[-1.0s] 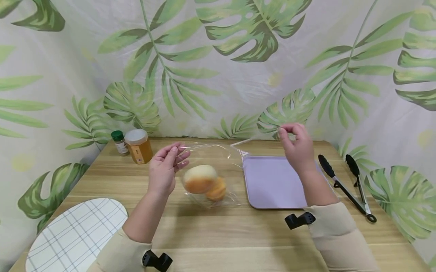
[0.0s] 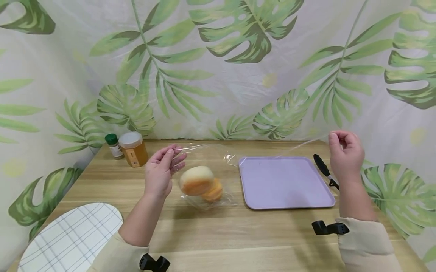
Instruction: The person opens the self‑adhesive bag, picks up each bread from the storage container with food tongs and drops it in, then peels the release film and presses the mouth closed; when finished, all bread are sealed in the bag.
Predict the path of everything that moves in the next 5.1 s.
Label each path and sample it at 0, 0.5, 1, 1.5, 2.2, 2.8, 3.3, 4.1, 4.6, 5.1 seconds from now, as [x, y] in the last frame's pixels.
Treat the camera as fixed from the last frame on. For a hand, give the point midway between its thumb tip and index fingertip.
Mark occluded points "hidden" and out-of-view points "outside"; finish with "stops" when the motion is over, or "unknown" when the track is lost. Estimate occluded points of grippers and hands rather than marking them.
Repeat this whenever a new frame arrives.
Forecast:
thin clear release film strip: [297, 147] [312, 171] [326, 209] [322, 223] [321, 224] hidden hidden hidden hidden hidden
right hand: [322, 135] [335, 161] [343, 196] [344, 209] [336, 198] [248, 171] [232, 160] [232, 145] [228, 150] [229, 149]

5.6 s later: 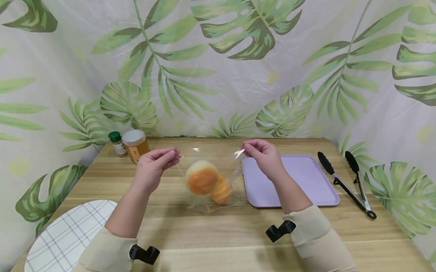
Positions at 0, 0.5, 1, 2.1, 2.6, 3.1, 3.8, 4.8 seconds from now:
clear plastic bag with bread rolls: [213, 179] [215, 180] [216, 180] [216, 179] [216, 180] [216, 180] [215, 184] [210, 188]
left hand: [169, 150] [171, 150] [171, 151] [177, 156] [176, 151] [185, 156] [187, 158] [179, 155]
right hand: [236, 145] [239, 146] [244, 149] [247, 151] [243, 153] [235, 146] [213, 163] [229, 156]

